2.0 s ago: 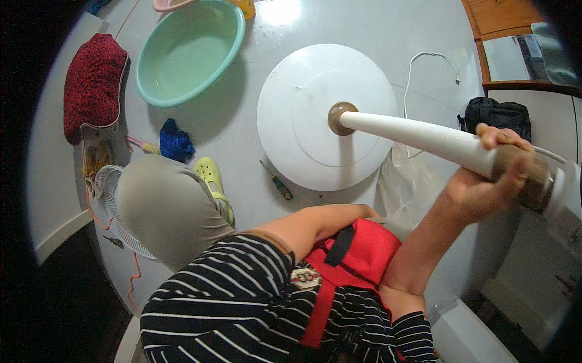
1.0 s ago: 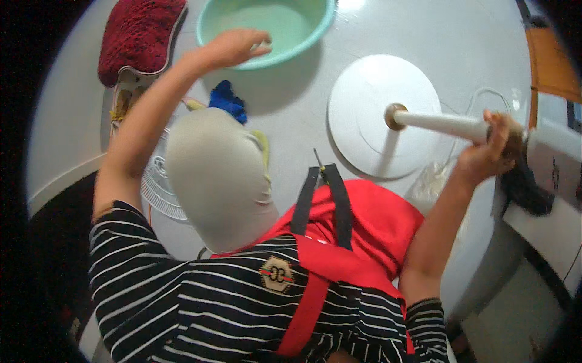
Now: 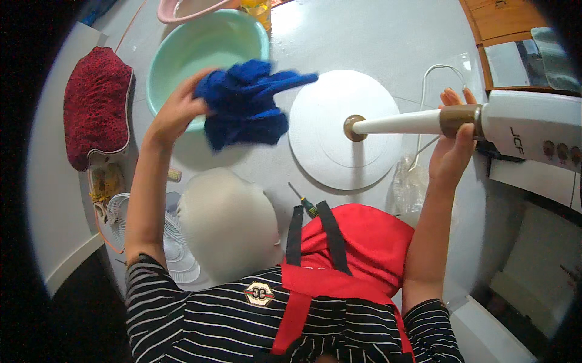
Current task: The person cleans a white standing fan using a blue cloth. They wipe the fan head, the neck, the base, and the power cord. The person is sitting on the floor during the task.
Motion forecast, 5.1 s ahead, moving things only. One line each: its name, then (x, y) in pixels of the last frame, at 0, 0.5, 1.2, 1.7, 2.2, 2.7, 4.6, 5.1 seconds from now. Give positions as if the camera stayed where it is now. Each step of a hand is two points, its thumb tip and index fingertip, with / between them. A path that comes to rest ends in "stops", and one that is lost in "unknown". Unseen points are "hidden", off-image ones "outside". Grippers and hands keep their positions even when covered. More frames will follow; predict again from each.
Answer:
blue cloth: (244, 104) (444, 122) (361, 107) (443, 102) (428, 75) (371, 102) (445, 136) (437, 133)
left hand: (212, 107)/(223, 72) (438, 148)/(468, 95) (384, 124)/(382, 103) (469, 124)/(468, 78) (449, 100)/(458, 77) (374, 140)/(382, 88) (457, 87)/(457, 88) (464, 84)/(467, 100)
right hand: (467, 124)/(469, 94) (477, 124)/(469, 119) (512, 148)/(496, 117) (464, 123)/(460, 108) (453, 116)/(448, 106) (445, 161)/(444, 144) (465, 141)/(474, 128) (456, 138)/(469, 131)

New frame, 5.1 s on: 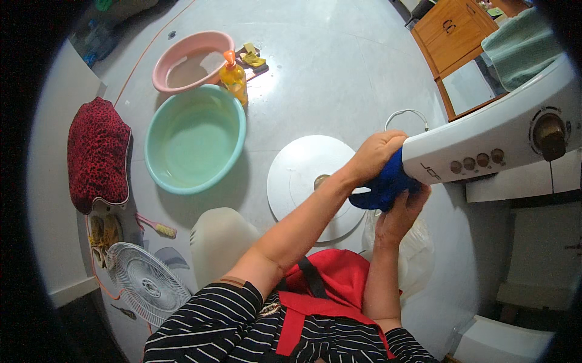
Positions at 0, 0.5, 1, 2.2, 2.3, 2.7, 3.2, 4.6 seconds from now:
blue cloth: (389, 183) (396, 176) (368, 176) (337, 182) (333, 184) (325, 196) (335, 174) (300, 172)
left hand: (403, 138)/(410, 149) (404, 190)/(393, 148) (382, 189)/(371, 156) (342, 193)/(337, 169) (337, 195)/(333, 171) (317, 196)/(313, 180) (344, 170)/(346, 174) (317, 190)/(324, 174)
right hand: (404, 184)/(419, 174) (409, 177)/(394, 163) (381, 178)/(369, 170) (374, 183)/(370, 177) (375, 184)/(372, 177) (379, 186)/(376, 177) (388, 189)/(384, 181) (415, 192)/(409, 184)

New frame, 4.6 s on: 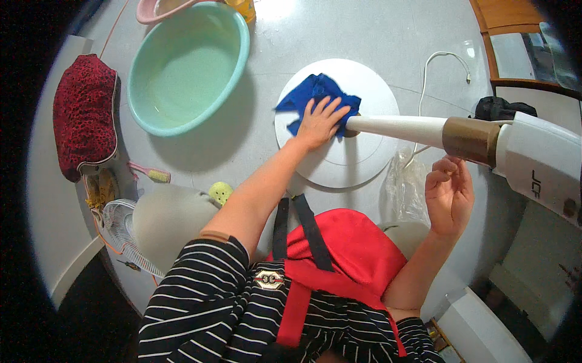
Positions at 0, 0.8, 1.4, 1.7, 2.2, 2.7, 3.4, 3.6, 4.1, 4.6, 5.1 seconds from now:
blue cloth: (316, 102) (310, 152) (328, 167) (328, 167) (328, 167) (328, 167) (328, 167) (315, 164) (324, 139) (310, 152) (309, 144)
left hand: (335, 125)/(347, 108) (348, 156)/(346, 144) (351, 129)/(356, 114) (340, 117)/(341, 112) (338, 116)/(341, 112) (334, 117)/(339, 106) (318, 109)/(315, 99) (339, 170)/(334, 142) (336, 119)/(343, 113) (343, 145)/(343, 135) (331, 122)/(332, 110)
right hand: (466, 163)/(461, 151) (448, 159)/(445, 145) (449, 164)/(446, 149) (375, 141)/(372, 136) (364, 130)/(364, 127) (360, 125)/(359, 120) (387, 118)/(383, 110) (388, 120)/(385, 111) (389, 123)/(386, 116) (389, 121)/(387, 119) (390, 118)/(387, 117)

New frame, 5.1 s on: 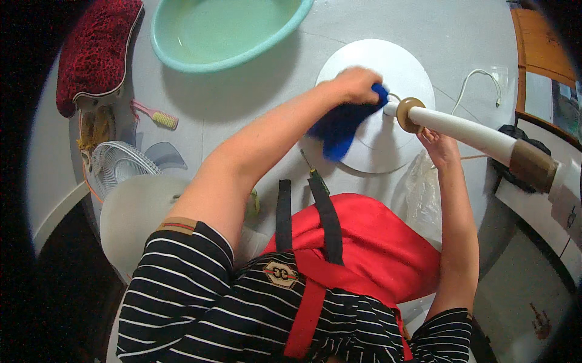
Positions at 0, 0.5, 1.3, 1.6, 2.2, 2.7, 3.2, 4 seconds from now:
blue cloth: (346, 120) (354, 73) (347, 94) (355, 128) (385, 132) (387, 98) (357, 153) (398, 120)
brown fan pole collar ring: (411, 115) (414, 121) (419, 118) (420, 120) (411, 113) (476, 136) (474, 135) (468, 133)
left hand: (375, 103)/(378, 93) (392, 97)/(400, 101) (383, 112)/(386, 107) (389, 130)/(393, 110) (392, 118)/(393, 100) (420, 126)/(434, 105) (380, 169)/(381, 165) (405, 131)/(414, 117)
right hand: (433, 118)/(429, 116) (435, 129)/(430, 125) (431, 124)/(428, 122) (434, 129)/(431, 125) (405, 129)/(416, 114) (487, 163)/(485, 147) (488, 159)/(481, 141) (486, 168)/(482, 143)

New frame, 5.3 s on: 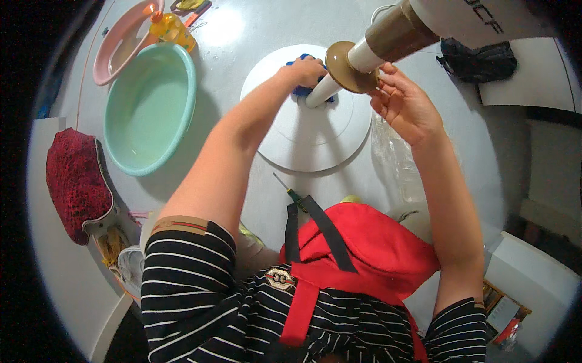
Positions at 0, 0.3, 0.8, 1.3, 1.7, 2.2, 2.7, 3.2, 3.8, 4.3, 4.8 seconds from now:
blue cloth: (306, 80) (309, 63) (305, 68) (272, 104) (341, 142) (331, 122) (321, 148) (287, 101) (258, 86) (259, 116) (340, 60)
brown fan pole collar ring: (351, 67) (363, 72) (374, 75) (359, 64) (349, 59) (355, 65) (361, 68) (370, 72) (383, 79) (383, 83) (374, 85)
left hand: (320, 85)/(329, 76) (336, 85)/(348, 80) (327, 88)/(334, 74) (300, 112)/(295, 92) (344, 124)/(330, 120) (344, 100)/(336, 85) (325, 128)/(326, 121) (303, 99)/(289, 81) (269, 82)/(258, 77) (278, 108)/(260, 97) (356, 84)/(362, 71)
right hand: (386, 73)/(376, 61) (385, 72)/(376, 71) (393, 68)/(371, 72) (381, 56)/(364, 67) (375, 56)/(363, 62) (380, 60)/(367, 64) (380, 57)/(369, 62) (385, 58)/(373, 59) (394, 65)/(383, 64) (392, 70)/(383, 68) (388, 76)/(375, 70)

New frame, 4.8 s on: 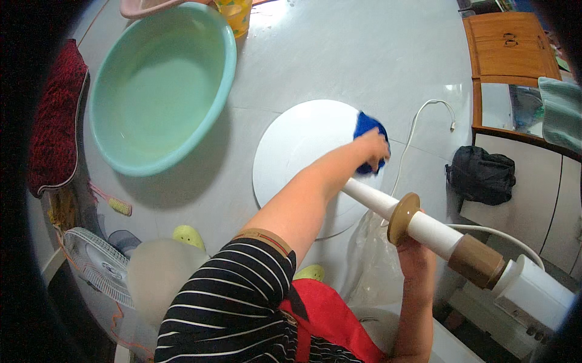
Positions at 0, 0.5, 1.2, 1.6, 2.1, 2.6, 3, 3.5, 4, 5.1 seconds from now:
blue cloth: (371, 138) (346, 110) (367, 131) (279, 126) (300, 230) (328, 260) (318, 232) (283, 204) (327, 235) (344, 250)
brown fan pole collar ring: (404, 220) (394, 208) (389, 210) (393, 189) (384, 177) (336, 174) stops
left hand: (372, 170)/(383, 158) (355, 116)/(358, 107) (374, 143)/(378, 138) (292, 124)/(288, 107) (309, 230)/(288, 214) (326, 218)/(320, 211) (249, 172)/(243, 163) (227, 146)/(217, 141) (236, 141)/(229, 135) (351, 185)/(344, 141)
right hand: (423, 229)/(414, 208) (417, 219)/(406, 209) (407, 223)/(400, 219) (411, 211)/(404, 213) (395, 227)/(387, 210) (336, 257)/(328, 236) (320, 227)/(320, 207) (292, 199)/(280, 186) (332, 241)/(322, 236) (350, 242)/(344, 227)

